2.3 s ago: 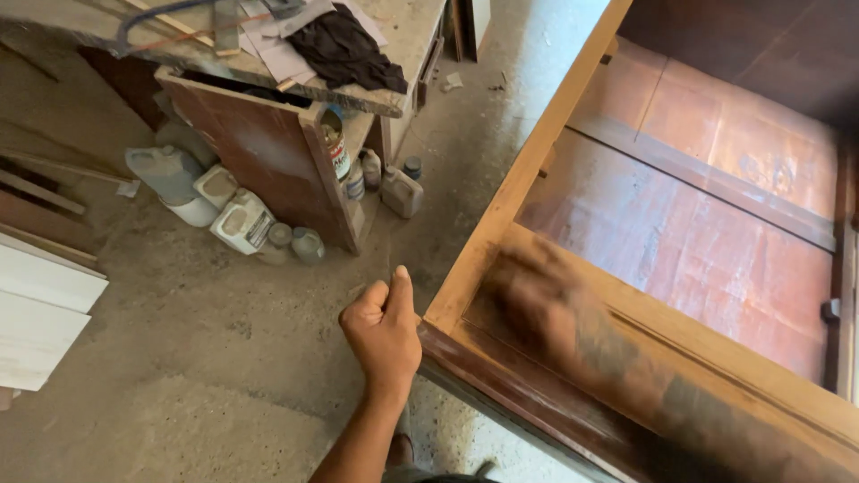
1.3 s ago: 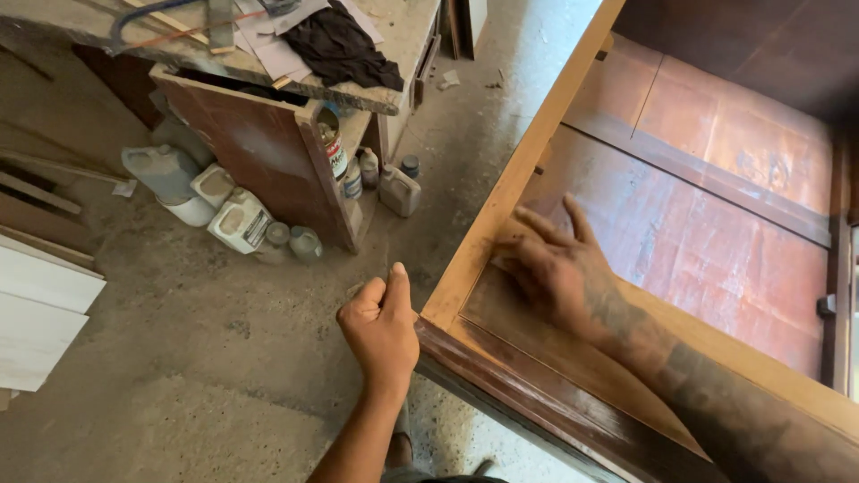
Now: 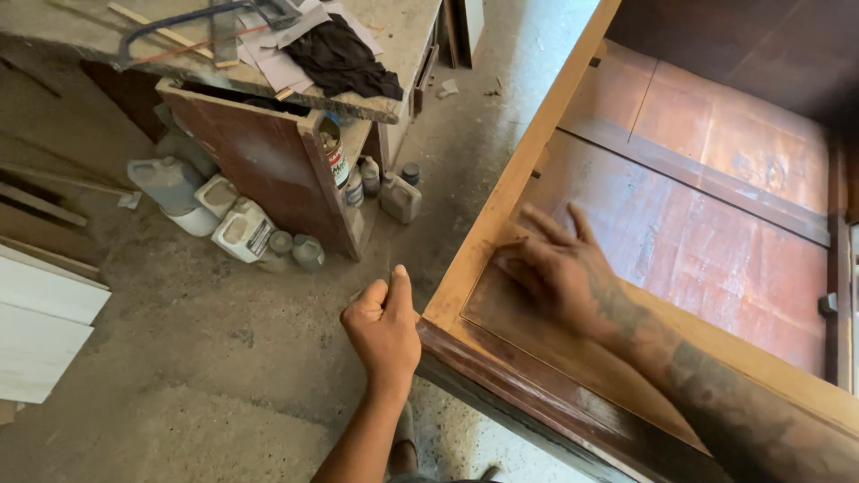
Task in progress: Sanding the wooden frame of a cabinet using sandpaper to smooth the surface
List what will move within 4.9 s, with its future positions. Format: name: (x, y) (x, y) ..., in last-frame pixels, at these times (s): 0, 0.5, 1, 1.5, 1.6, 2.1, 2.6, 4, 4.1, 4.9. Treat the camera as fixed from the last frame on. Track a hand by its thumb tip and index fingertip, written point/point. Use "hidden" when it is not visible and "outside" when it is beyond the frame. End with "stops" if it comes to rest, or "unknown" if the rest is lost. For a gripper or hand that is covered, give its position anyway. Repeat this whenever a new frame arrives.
small folded piece of brown sandpaper: hidden (591, 362) (537, 344) hidden hidden hidden (643, 355) (506, 318) (541, 327) (505, 320)
left hand: (395, 271)/(381, 324) (391, 270)/(378, 323) (390, 268)/(383, 322) (396, 275)/(388, 327) (395, 276)/(388, 327) (387, 260)/(399, 297) (411, 269)/(393, 318) (426, 291)/(388, 328) stops
right hand: (512, 275)/(505, 257) (616, 416)/(584, 369) (560, 373)/(525, 352) (517, 375)/(494, 340) (493, 348)/(470, 321) (642, 383)/(641, 374) (633, 368)/(633, 374) (498, 328)/(515, 333) (522, 347)/(533, 333) (512, 312)/(509, 324)

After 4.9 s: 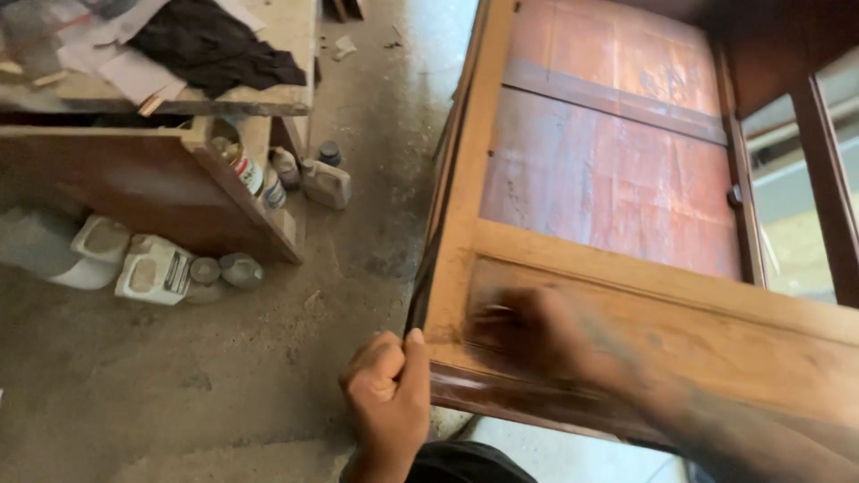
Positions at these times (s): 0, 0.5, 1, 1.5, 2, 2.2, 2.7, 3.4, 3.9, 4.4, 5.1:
small folded piece of brown sandpaper: (494, 317) (480, 318) (552, 323) (601, 339) (621, 349) (460, 320) (481, 301) (497, 258) (605, 274) (506, 286) (495, 271)
left hand: (411, 330)/(387, 390) (402, 341)/(380, 399) (408, 343)/(383, 400) (411, 346)/(380, 404) (407, 343)/(378, 401) (406, 346)/(376, 404) (413, 339)/(384, 398) (410, 335)/(383, 394) (413, 334)/(383, 390) stops
right hand: (499, 307)/(499, 319) (476, 331)/(492, 331) (537, 324)/(523, 326) (587, 326)/(580, 335) (594, 363)/(607, 362) (466, 338)/(473, 331) (469, 313)/(495, 310) (485, 279)/(516, 289) (609, 265)/(596, 221) (540, 337)/(488, 302) (522, 321)/(482, 285)

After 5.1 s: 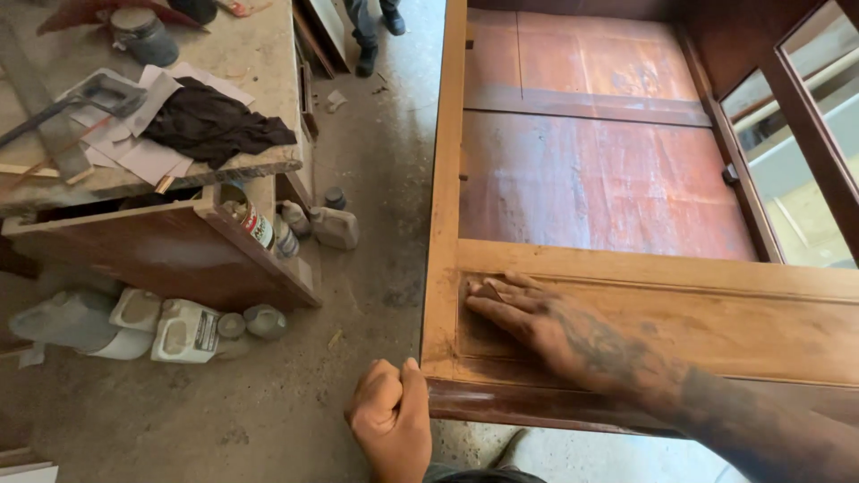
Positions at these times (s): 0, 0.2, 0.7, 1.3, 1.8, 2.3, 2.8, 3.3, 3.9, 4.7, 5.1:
small folded piece of brown sandpaper: (485, 290) (544, 325) (496, 324) (590, 319) (568, 333) hidden hidden hidden hidden hidden (634, 343)
left hand: (412, 364)/(387, 416) (416, 366)/(393, 422) (433, 377)/(402, 428) (429, 376)/(416, 436) (425, 384)/(403, 437) (423, 391)/(427, 439) (417, 387)/(423, 439) (416, 386)/(425, 443) (418, 381)/(412, 436) (422, 386)/(407, 442) (429, 386)/(405, 440)
right hand: (517, 334)/(475, 305) (559, 399)/(527, 335) (526, 380)/(493, 334) (608, 378)/(566, 328) (606, 379)/(545, 348) (542, 331)/(502, 317) (556, 354)/(513, 336) (527, 368)/(498, 342) (523, 375)/(491, 344) (557, 300)/(523, 286) (654, 375)/(633, 340)

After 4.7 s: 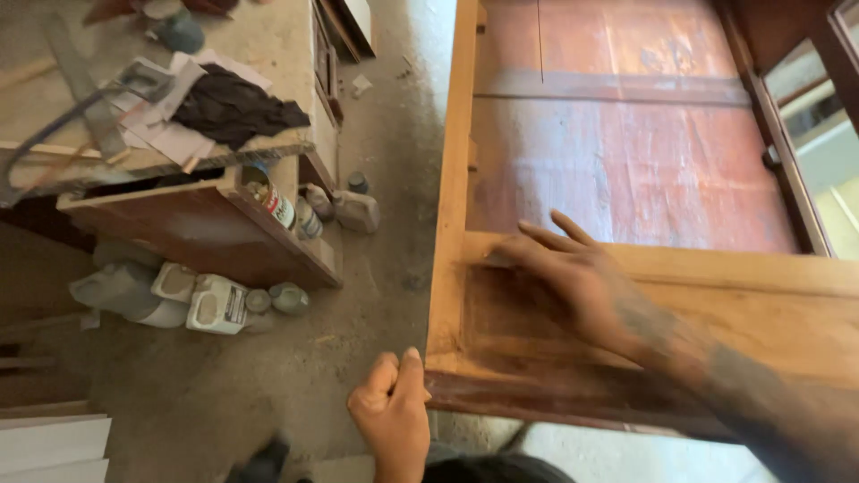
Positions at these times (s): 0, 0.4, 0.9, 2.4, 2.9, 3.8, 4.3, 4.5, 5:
small folded piece of brown sandpaper: hidden (622, 323) (523, 328) (531, 329) (609, 337) (527, 327) (618, 317) (543, 313) (600, 312)
left hand: (411, 352)/(392, 402) (417, 352)/(389, 400) (431, 362)/(387, 402) (442, 368)/(393, 402) (442, 373)/(388, 401) (443, 370)/(389, 399) (449, 383)/(400, 407) stops
right hand: (546, 276)/(513, 261) (641, 355)/(621, 319) (480, 365)/(485, 363) (480, 371)/(481, 344) (563, 361)/(557, 347) (485, 350)/(481, 343) (583, 348)/(559, 330) (514, 332)/(514, 333) (566, 384)/(548, 326)

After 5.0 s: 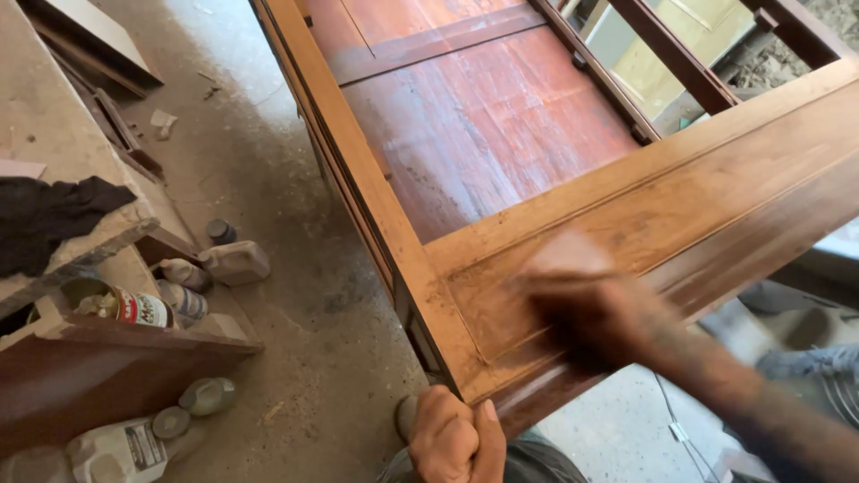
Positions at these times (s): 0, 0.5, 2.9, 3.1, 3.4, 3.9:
small folded piece of brown sandpaper: (565, 260) (635, 228) hidden hidden (572, 304) (541, 299)
right hand: (570, 339)/(529, 296) (611, 284)/(596, 258) unknown

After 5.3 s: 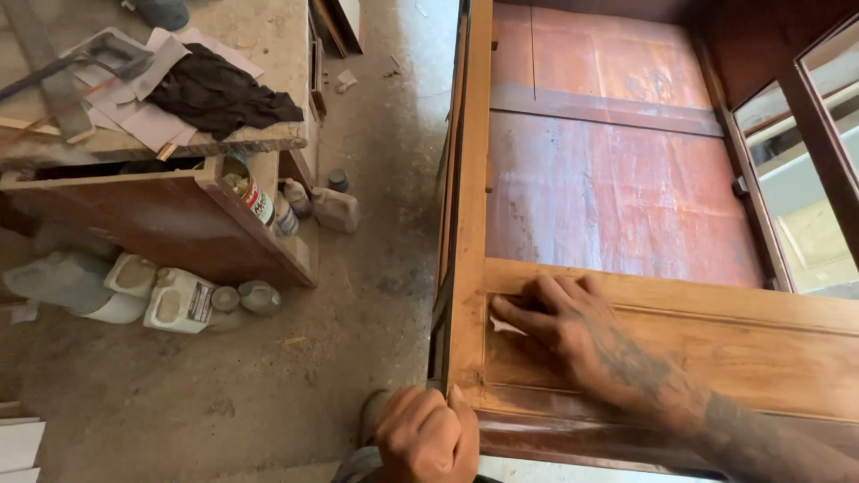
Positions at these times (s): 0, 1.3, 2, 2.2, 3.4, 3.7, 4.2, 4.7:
small folded piece of brown sandpaper: (507, 323) (503, 352) (508, 362) (505, 342) (524, 384) (546, 388) (521, 374) hidden
right hand: (518, 340)/(492, 306) (525, 357)/(489, 316) (509, 378)/(487, 339) (515, 353)/(490, 317) (526, 389)/(498, 363) (544, 396)/(509, 363) (524, 376)/(495, 344) (528, 364)/(499, 332)

